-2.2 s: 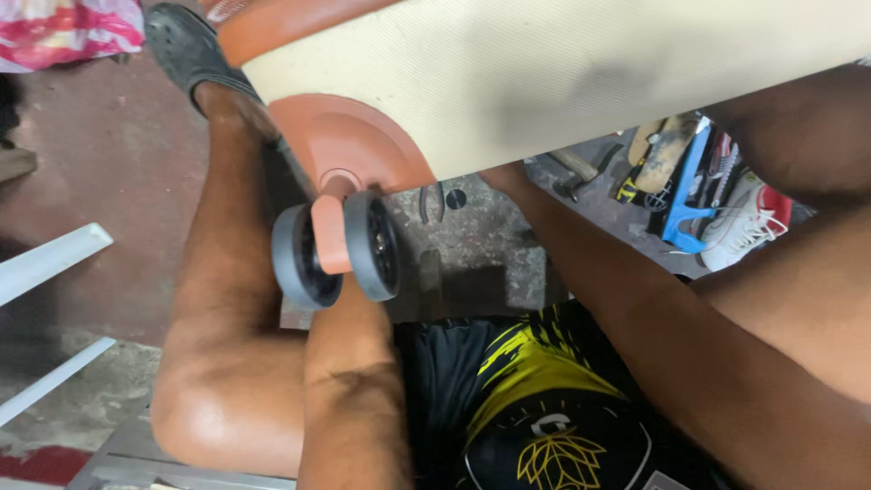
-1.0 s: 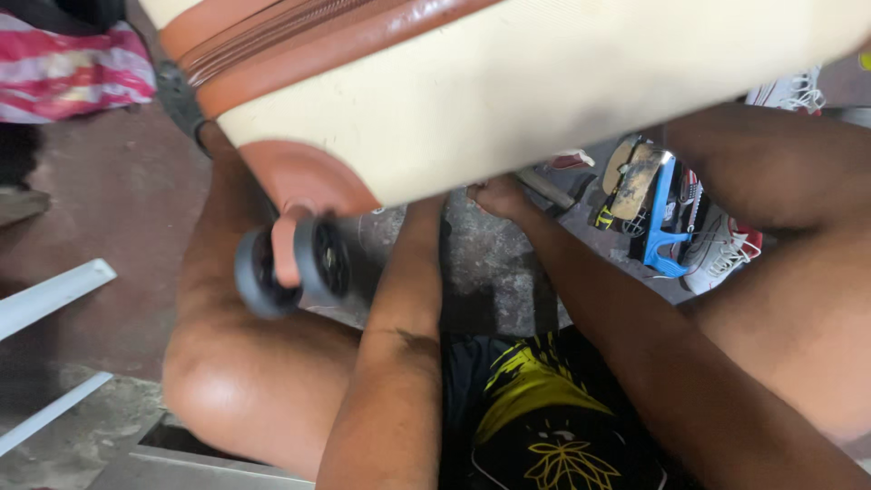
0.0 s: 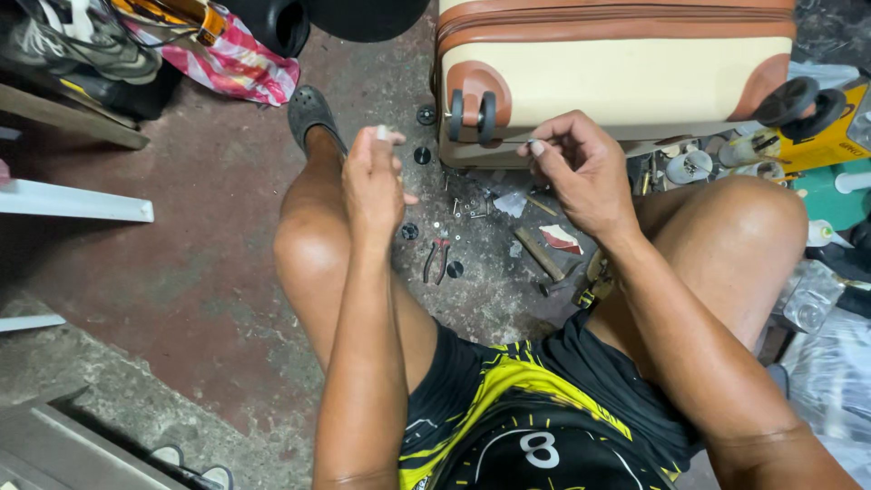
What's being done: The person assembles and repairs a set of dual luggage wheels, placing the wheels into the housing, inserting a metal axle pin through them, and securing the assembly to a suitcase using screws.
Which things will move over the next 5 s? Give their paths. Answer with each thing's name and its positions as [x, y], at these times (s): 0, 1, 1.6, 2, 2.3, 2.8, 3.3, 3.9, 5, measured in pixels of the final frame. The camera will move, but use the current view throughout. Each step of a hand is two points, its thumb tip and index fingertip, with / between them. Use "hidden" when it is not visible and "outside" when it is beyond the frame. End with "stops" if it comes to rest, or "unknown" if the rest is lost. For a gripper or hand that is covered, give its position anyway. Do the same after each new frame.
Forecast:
silver L-shaped hex key: [385, 135] [424, 130] [428, 132] [430, 130] [433, 131] [427, 149] [428, 150] [432, 147] [437, 116]
silver L-shaped hex key: [532, 144] [509, 137] [509, 137] [506, 135] [496, 139] [493, 130] [499, 127] [495, 135] [500, 155]
left hand: [384, 133]/[401, 138] [419, 133]/[426, 120] [424, 135]/[433, 126] [424, 135]/[433, 129] [427, 134]/[434, 127] [427, 130]/[435, 127] [428, 127]/[435, 126] [437, 128]/[444, 125] [434, 121]/[433, 99]
right hand: [537, 148]/[537, 145] [513, 141]/[515, 136] [508, 136]/[511, 131] [502, 135]/[505, 129] [497, 139]/[494, 132] [497, 136]/[498, 124] [504, 133]/[507, 121] [499, 134]/[498, 129] [493, 132]/[489, 133]

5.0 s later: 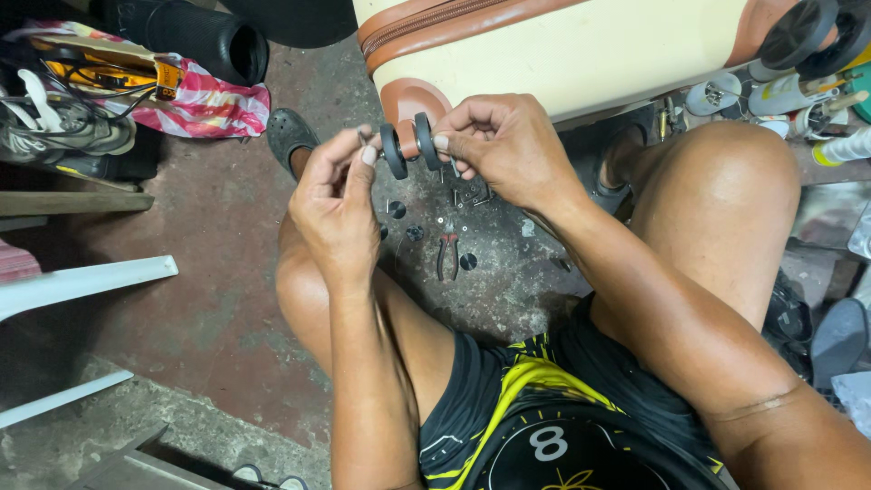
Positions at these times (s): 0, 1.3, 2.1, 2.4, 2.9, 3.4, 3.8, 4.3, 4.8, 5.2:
silver L-shaped hex key: [367, 142] [370, 128] [369, 172] [371, 154] [371, 145] [378, 148] [366, 138] [371, 150] stops
left hand: [366, 148]/[357, 125] [368, 144]/[345, 112] [367, 176]/[363, 147] [371, 170]/[360, 143] [367, 152]/[363, 140] [365, 132]/[371, 139] [373, 151]/[366, 135] [367, 150]/[370, 125] [398, 162]/[358, 120] [367, 155]/[366, 128]

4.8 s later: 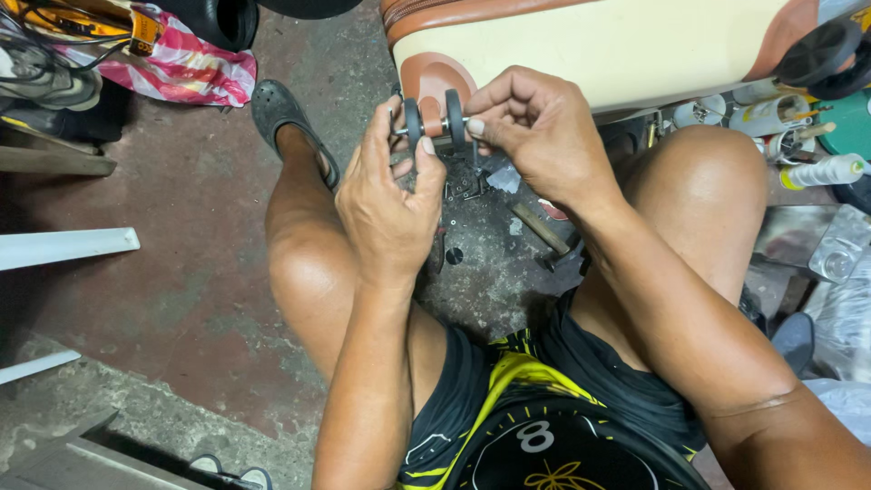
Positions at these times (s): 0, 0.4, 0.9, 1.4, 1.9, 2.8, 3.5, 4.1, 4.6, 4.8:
silver L-shaped hex key: [396, 129] [397, 123] [395, 125] [401, 130] [396, 102] [391, 127] [400, 141] [398, 135] [397, 116] [399, 135]
left hand: [422, 142]/[385, 94] [394, 131]/[393, 103] [393, 124]/[387, 88] [399, 134]/[395, 124] [398, 113]/[390, 95] [375, 106]/[394, 126] [409, 156]/[406, 142] [393, 136]/[397, 134] [380, 118]/[403, 165] [399, 126]/[413, 147]
right hand: [470, 125]/[468, 114] [470, 125]/[468, 122] [471, 120]/[470, 117] [475, 123]/[467, 119] [469, 120]/[467, 119] [464, 119]/[460, 118] [465, 103]/[468, 117] [470, 116]/[475, 145] [467, 116]/[467, 139] [463, 116]/[466, 138]

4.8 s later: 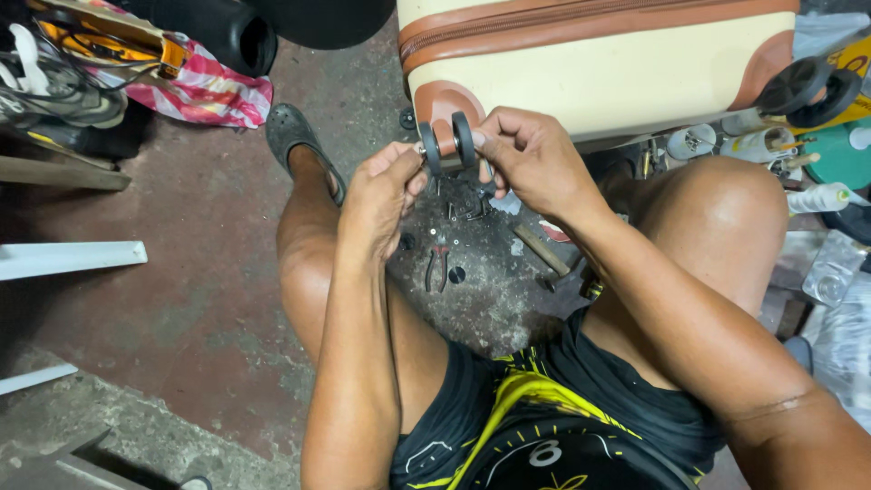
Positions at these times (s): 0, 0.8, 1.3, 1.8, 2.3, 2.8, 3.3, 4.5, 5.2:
black dual caster wheel: [446, 144] [469, 147] [505, 194] [481, 195] [457, 139] [469, 166] [461, 169] [452, 168] [452, 175]
silver L-shaped hex key: [415, 152] hidden hidden hidden [336, 105] [354, 214] [385, 206] [408, 185] [409, 198]
silver L-shaped hex key: [489, 163] [503, 170] [501, 169] [499, 168] [496, 166] [508, 193] [499, 195] stops
left hand: [416, 145]/[427, 164] [315, 124]/[325, 136] [342, 142]/[344, 147] [357, 137]/[350, 136] [315, 96]/[317, 97] [358, 216]/[358, 183] [375, 196]/[383, 184] [406, 180]/[412, 189] [405, 189]/[404, 191]
right hand: [475, 139]/[476, 159] [492, 143]/[491, 162] [527, 185]/[522, 203] [506, 185]/[502, 201] [487, 139]/[487, 163] [502, 167]/[500, 186] [490, 164]/[490, 186] [485, 167]/[485, 183] [484, 161]/[487, 178]

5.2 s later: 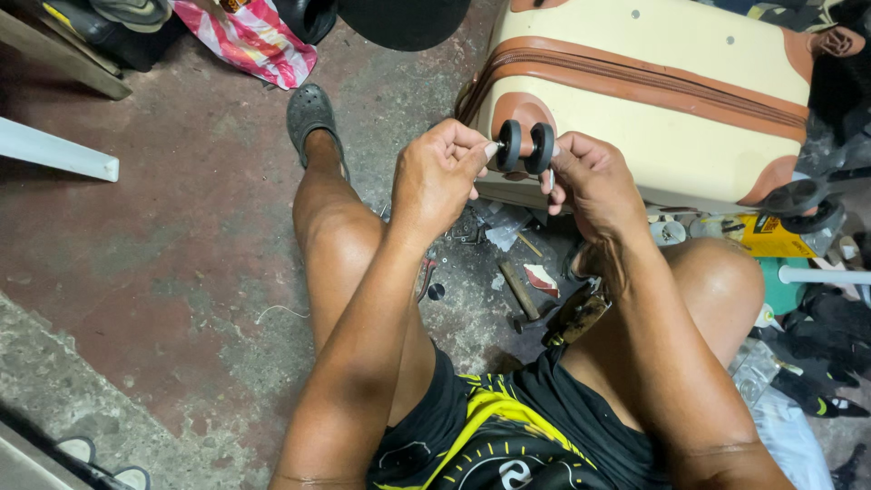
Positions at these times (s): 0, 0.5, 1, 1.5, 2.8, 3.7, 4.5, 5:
silver L-shaped hex key: [489, 152] [480, 141] hidden hidden hidden [468, 145] [475, 150] [474, 150]
left hand: [491, 143]/[485, 147] [480, 131]/[480, 144] [469, 128]/[470, 132] [377, 146]/[379, 157] [402, 241]/[391, 249] [461, 125]/[468, 128] [477, 137]/[479, 139] [477, 138]/[478, 144]

